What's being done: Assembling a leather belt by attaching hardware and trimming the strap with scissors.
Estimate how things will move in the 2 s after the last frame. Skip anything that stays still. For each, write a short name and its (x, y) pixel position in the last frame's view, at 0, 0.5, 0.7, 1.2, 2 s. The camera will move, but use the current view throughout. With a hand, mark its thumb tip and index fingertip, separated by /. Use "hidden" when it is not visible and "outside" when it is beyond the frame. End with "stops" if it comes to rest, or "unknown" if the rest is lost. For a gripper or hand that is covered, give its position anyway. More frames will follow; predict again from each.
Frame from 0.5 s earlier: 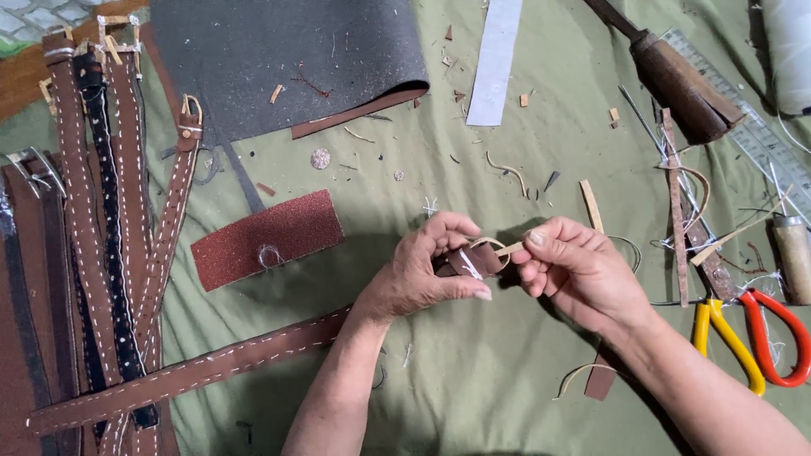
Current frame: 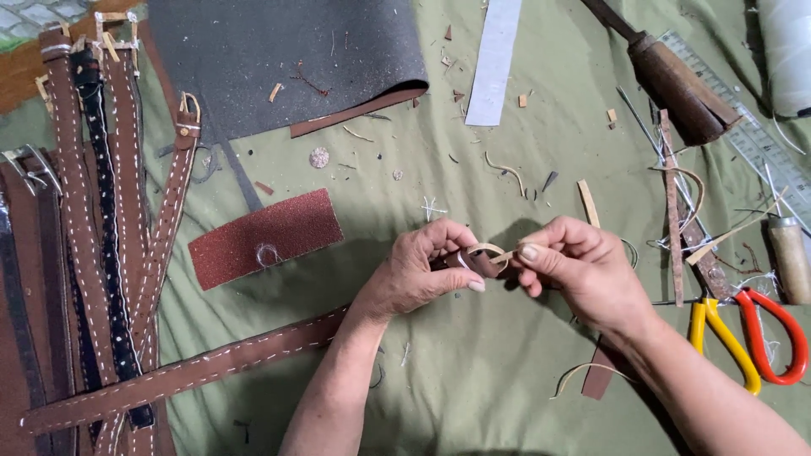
right hand: (523, 250)/(523, 249) (525, 254)/(527, 255) (523, 245)/(527, 256) (521, 254)/(517, 256) (510, 261)/(508, 260)

